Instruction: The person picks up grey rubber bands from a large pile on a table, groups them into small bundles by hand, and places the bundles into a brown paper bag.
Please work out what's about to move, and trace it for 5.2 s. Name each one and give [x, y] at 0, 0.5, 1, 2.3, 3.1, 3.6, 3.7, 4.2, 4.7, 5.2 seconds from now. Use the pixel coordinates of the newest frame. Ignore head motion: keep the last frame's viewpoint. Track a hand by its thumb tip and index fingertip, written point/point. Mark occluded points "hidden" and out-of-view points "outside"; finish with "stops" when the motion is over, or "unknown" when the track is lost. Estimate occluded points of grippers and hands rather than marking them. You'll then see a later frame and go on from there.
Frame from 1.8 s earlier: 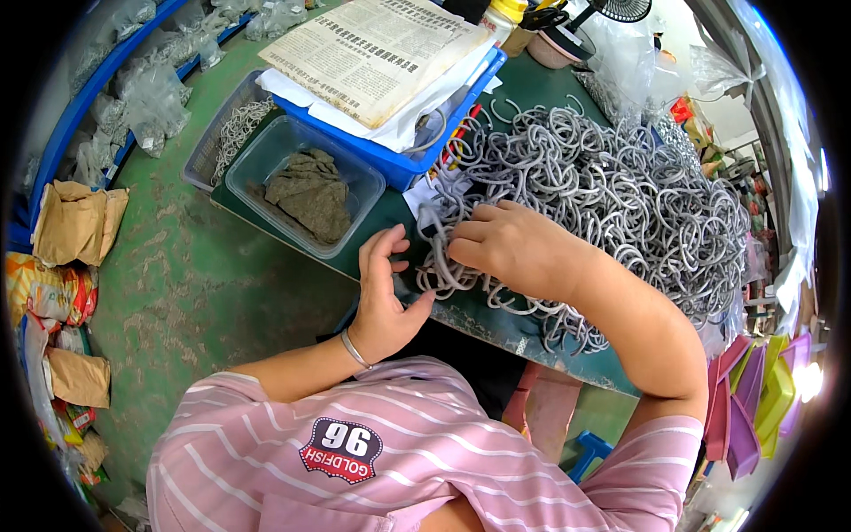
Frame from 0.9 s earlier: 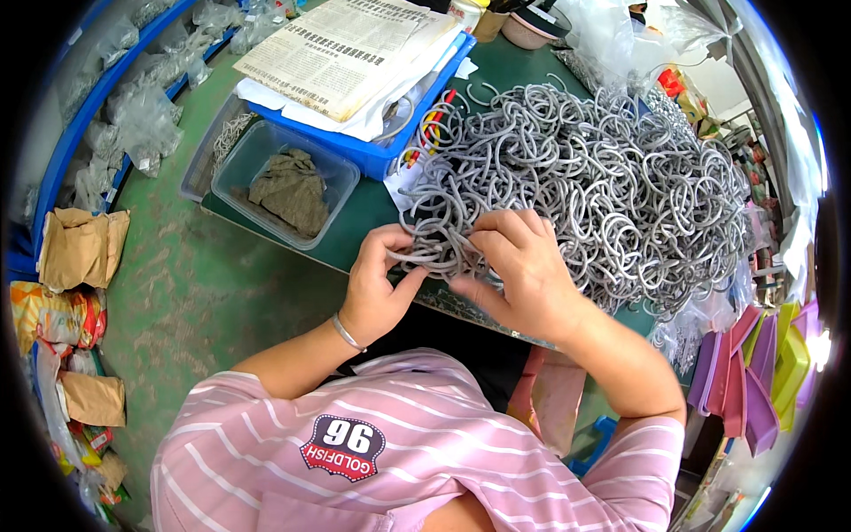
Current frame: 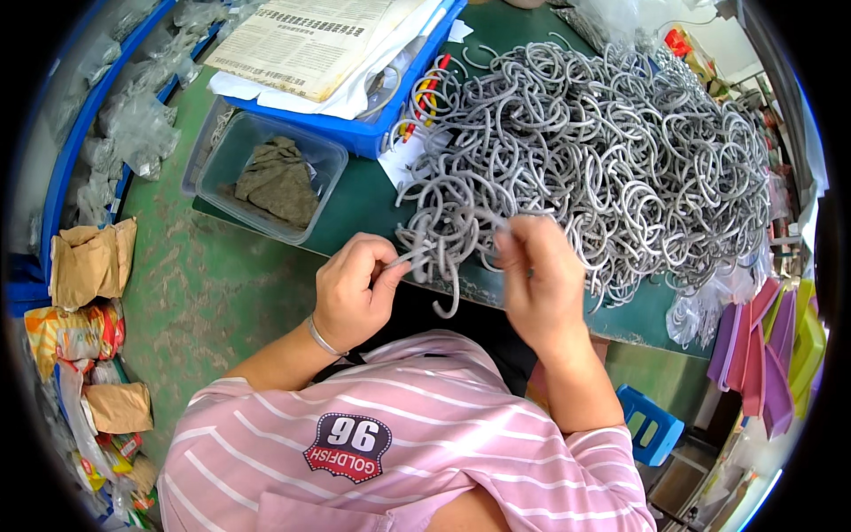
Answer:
bundle of grey rubber bands: [449, 237] [441, 249] [431, 250] [421, 265] [569, 92] [540, 125] [524, 129] [525, 123] [523, 130] [488, 116]
left hand: [401, 261]/[390, 257] [410, 284]/[384, 239] [406, 288]/[400, 281] [404, 315]/[414, 262] [427, 276]/[407, 209] [484, 191]/[480, 146] [480, 179]/[476, 148] [480, 176]/[473, 142] [463, 150]/[463, 127] [457, 142]/[455, 119]
right hand: [500, 241]/[510, 231] [454, 293]/[483, 278] [452, 294]/[478, 245] [427, 298]/[416, 262] [633, 78]/[637, 55] [588, 157]/[582, 99] [568, 169]/[546, 104] [572, 131]/[567, 119] [578, 155]/[553, 110] [496, 168]/[494, 157]

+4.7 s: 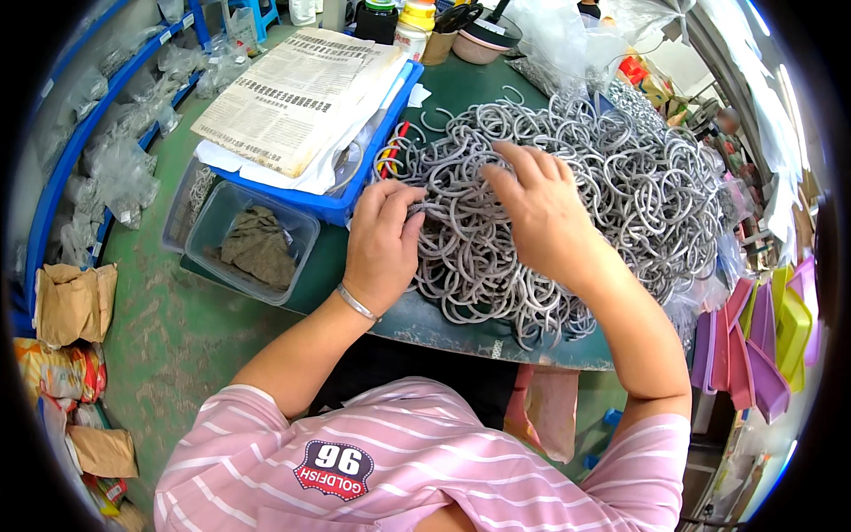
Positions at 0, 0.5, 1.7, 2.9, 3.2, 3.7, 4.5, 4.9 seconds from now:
bundle of grey rubber bands: [468, 193] [437, 182] [462, 213] [493, 185] [482, 205] [476, 222] [606, 191] [665, 288]
left hand: [417, 215]/[416, 195] [412, 208]/[408, 189] [427, 215]/[424, 207] [426, 234]/[424, 219] [452, 258]/[446, 223] [448, 264]/[439, 243] [439, 257]/[428, 245] [425, 250]/[417, 239]
right hand: [520, 208]/[493, 172] [447, 229]/[445, 219] [483, 261]/[478, 247] [553, 156]/[558, 166] [504, 248]/[482, 150] [512, 226]/[480, 190] [614, 212]/[616, 177] [672, 302]/[684, 266]

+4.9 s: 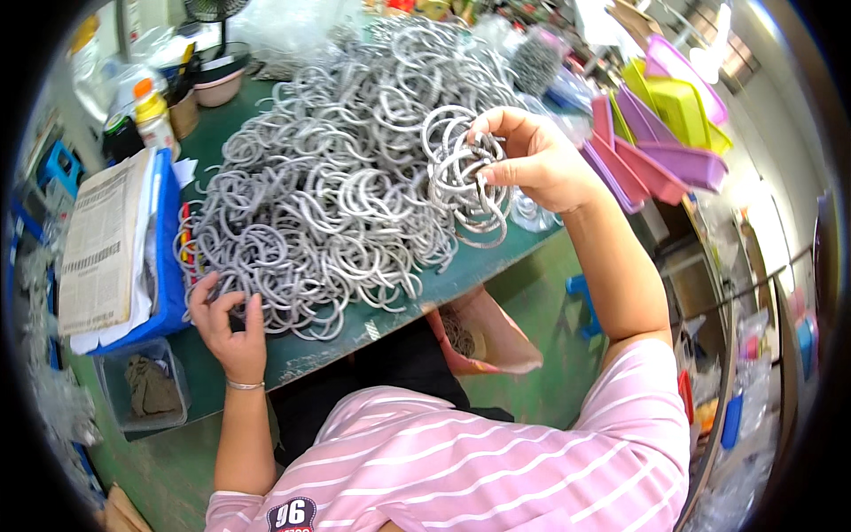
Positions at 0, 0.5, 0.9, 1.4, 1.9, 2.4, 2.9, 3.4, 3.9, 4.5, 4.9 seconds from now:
bundle of grey rubber bands: [465, 173] [511, 298] hidden hidden hidden hidden hidden hidden hidden hidden hidden
bundle of grey rubber bands: hidden hidden hidden hidden hidden hidden hidden [352, 321] [330, 347] [311, 347] [314, 337]
few grey rubber bands: hidden hidden hidden [199, 340] [251, 361] [237, 362] [232, 365] [242, 348] hidden hidden hidden
left hand: [255, 298]/[239, 295] [241, 295]/[229, 294] [248, 320]/[239, 316] [236, 337]/[233, 332] [267, 362]/[246, 337] [267, 379]/[249, 362] [255, 378]/[246, 375] [259, 361]/[254, 346] [306, 342]/[297, 320] [294, 345]/[281, 321] [289, 344]/[283, 311]
right hand: [485, 179]/[473, 137] [522, 305]/[515, 286] [487, 315]/[487, 307] [267, 306]/[270, 292] [253, 318]/[258, 307] [254, 281]/[264, 274] [292, 327]/[280, 317] [310, 293]/[314, 285] [329, 336]/[325, 323] [315, 338]/[305, 327] [296, 304]/[290, 317]

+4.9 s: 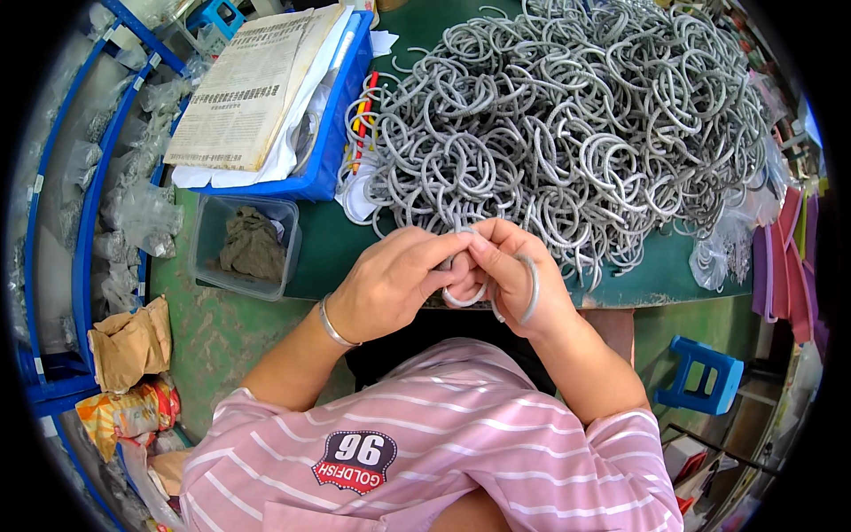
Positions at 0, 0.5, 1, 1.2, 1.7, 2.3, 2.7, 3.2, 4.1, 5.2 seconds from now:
bundle of grey rubber bands: [479, 282] [456, 277] [465, 195] [476, 198] [502, 207] [532, 168] [491, 205] [478, 166] [500, 104] [477, 203]
few grey rubber bands: hidden [407, 254] [373, 227] [380, 221] [378, 231] [361, 255] [426, 198] [456, 188] [408, 206] [404, 205]
left hand: [447, 275]/[463, 240] [417, 277]/[406, 222] [388, 233]/[375, 189] [391, 232]/[387, 200] [381, 229]/[369, 203] [370, 249]/[361, 236] [431, 186]/[414, 178] [461, 176]/[441, 178] [418, 196]/[411, 196] [417, 190]/[405, 187]
right hand: [475, 235]/[460, 245] [446, 247]/[439, 267] [485, 163]/[471, 144] [476, 154]/[469, 132] [518, 175]/[506, 170] [556, 145]/[538, 134] [517, 185]/[496, 176] [491, 167]/[488, 135] [509, 89]/[492, 82] [481, 191]/[475, 182]

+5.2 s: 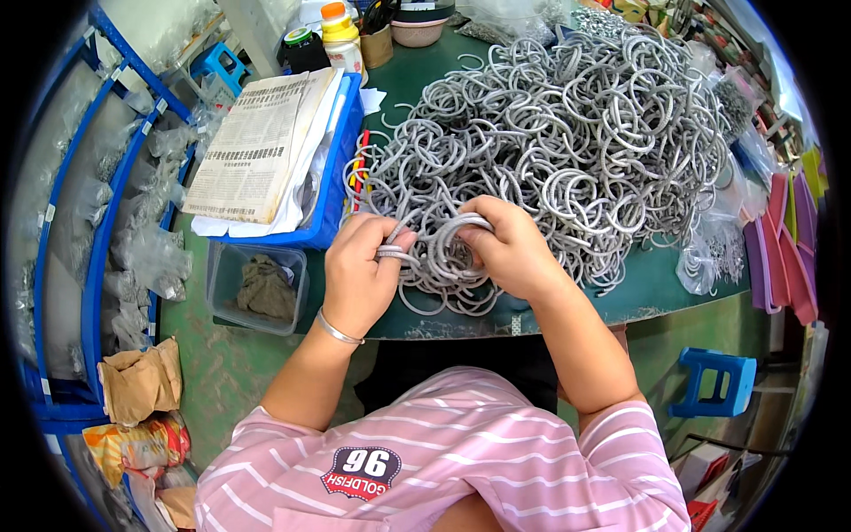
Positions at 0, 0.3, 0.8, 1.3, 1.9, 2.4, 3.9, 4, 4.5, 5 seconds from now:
bundle of grey rubber bands: [460, 245] [459, 253] [471, 242] [481, 269] [431, 329] [440, 320] [474, 351] [514, 348] [593, 367] hidden
few grey rubber bands: [396, 250] [380, 248] [375, 275] [354, 259] [384, 285] hidden hidden hidden hidden hidden
left hand: [407, 237]/[396, 235] [391, 240]/[384, 234] [383, 251]/[388, 253] [346, 246]/[358, 258] [352, 261]/[374, 268] [405, 308]/[421, 288] [435, 308]/[413, 264] [439, 311]/[416, 260] [439, 309]/[416, 257] [436, 298]/[422, 273]
right hand: [463, 234]/[457, 226] [472, 235]/[457, 214] [492, 230]/[485, 214] [481, 256]/[477, 239] [405, 324]/[428, 300] [442, 310]/[433, 297] [478, 344]/[470, 327] [519, 339]/[511, 325] [605, 372]/[609, 357] [548, 312]/[545, 300]

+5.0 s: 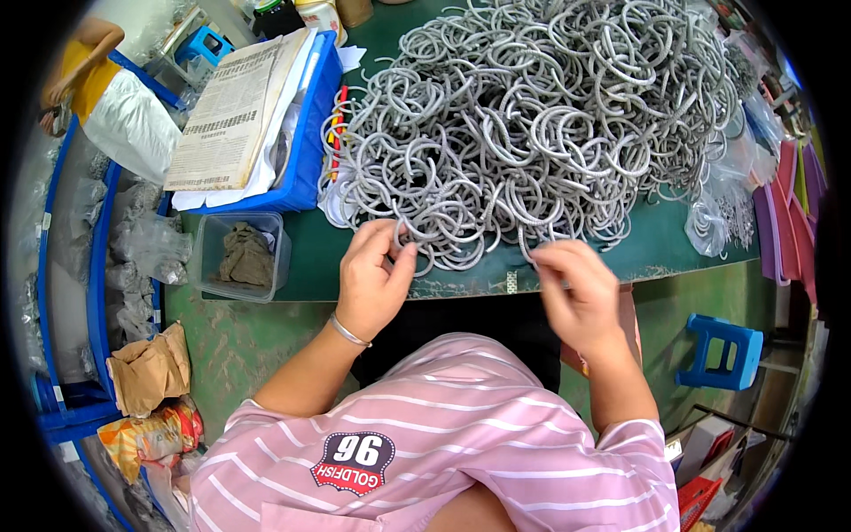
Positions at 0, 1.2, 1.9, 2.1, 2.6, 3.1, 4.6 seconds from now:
few grey rubber bands: hidden hidden [367, 257] [397, 243] [414, 258] [383, 235] [397, 263]
small bundle of grey rubber bands: hidden hidden [453, 247] [463, 248] hidden hidden [487, 295]
left hand: [422, 254]/[406, 228] [423, 294]/[415, 268] [370, 247]/[357, 249] [410, 242]/[394, 239] [407, 234]/[402, 238] [379, 200]/[381, 194] [390, 239]/[388, 221]
right hand: [545, 266]/[541, 252] [470, 245]/[474, 240] [463, 257]/[462, 257] [467, 265]/[466, 255] [496, 263]/[473, 244] [470, 232]/[462, 224] [473, 267]/[453, 271]

